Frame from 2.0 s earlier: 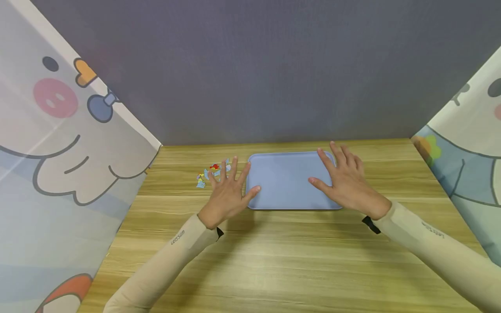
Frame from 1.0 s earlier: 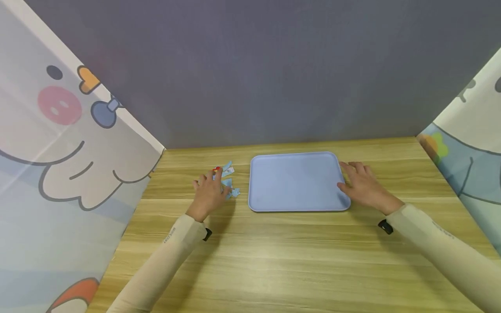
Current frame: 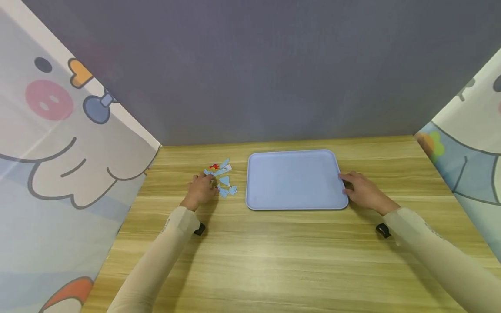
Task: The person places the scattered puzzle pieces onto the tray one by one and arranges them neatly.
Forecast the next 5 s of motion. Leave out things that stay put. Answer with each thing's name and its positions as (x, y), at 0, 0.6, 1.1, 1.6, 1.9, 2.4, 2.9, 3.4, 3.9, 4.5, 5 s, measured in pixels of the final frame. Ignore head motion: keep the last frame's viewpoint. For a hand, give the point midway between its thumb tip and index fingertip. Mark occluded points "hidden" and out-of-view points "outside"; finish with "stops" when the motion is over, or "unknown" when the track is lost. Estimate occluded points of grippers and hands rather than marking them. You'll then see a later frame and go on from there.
light blue puzzle piece with red tip: (223, 192) (223, 190) (223, 187) (235, 181) (242, 176) (254, 173) (260, 171) stops
left hand: (214, 187) (221, 192) (222, 188) (234, 180) (241, 180) (253, 174) (261, 172) (261, 170) (252, 167) (235, 182) (232, 194)

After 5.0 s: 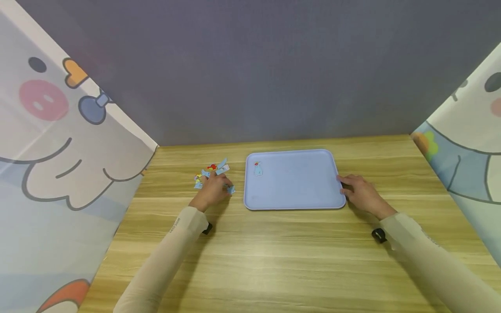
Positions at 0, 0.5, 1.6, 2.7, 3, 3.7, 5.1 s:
small light blue puzzle piece: (231, 190) (232, 191) (233, 193) (248, 178) (255, 174) (266, 164) (268, 166)
left hand: (230, 194) (229, 192) (234, 199) (247, 182) (255, 177) (267, 167) (256, 165)

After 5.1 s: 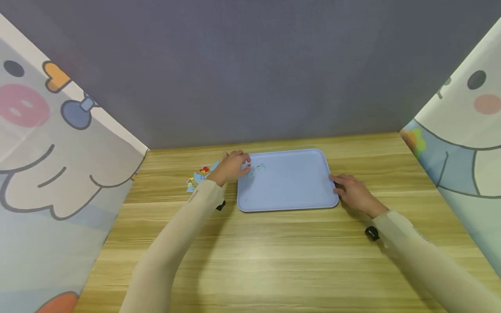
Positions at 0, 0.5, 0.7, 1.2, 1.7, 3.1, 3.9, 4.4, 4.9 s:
triangular light blue puzzle piece: hidden hidden (215, 184) (215, 184) (216, 184) (221, 187) (238, 176) (252, 171) (266, 170)
left hand: (249, 167) (221, 178) (211, 185) (205, 192) (213, 187) (218, 189) (235, 177) (251, 172) (266, 171)

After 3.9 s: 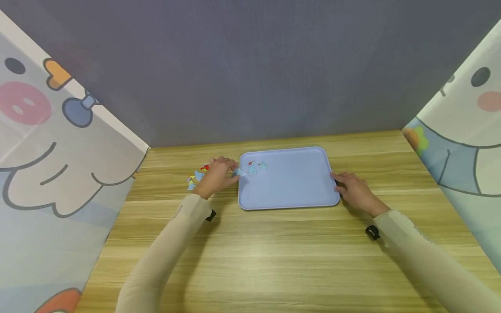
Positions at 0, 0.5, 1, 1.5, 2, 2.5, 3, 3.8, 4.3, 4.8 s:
triangular light blue puzzle piece: (240, 173) (253, 168) (268, 167) (277, 164) stops
left hand: (237, 175) (253, 169) (267, 168) (277, 164) (274, 165) (272, 161) (246, 152) (211, 170) (199, 178) (190, 181)

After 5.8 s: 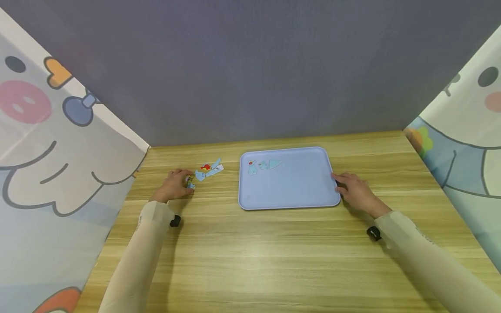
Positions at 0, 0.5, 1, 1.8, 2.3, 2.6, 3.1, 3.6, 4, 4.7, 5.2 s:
blue and yellow puzzle piece: (190, 183) (191, 182) (192, 179) (211, 174) (232, 169) (244, 165) (264, 165) (281, 166) (286, 165) stops
left hand: (189, 184) (189, 184) (189, 181) (209, 177) (229, 172) (242, 170) (263, 172) (282, 172) (288, 171) (291, 165) (281, 159)

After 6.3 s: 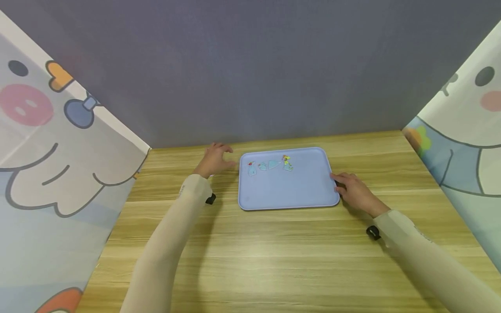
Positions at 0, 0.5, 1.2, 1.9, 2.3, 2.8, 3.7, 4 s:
long blue and white puzzle piece: (217, 171) (217, 171) (217, 171) (217, 174) (220, 177) (220, 177) (227, 172) (234, 170)
left hand: (232, 158) (214, 170) (205, 172) (214, 175) (217, 176) (220, 179) (225, 175) (230, 173)

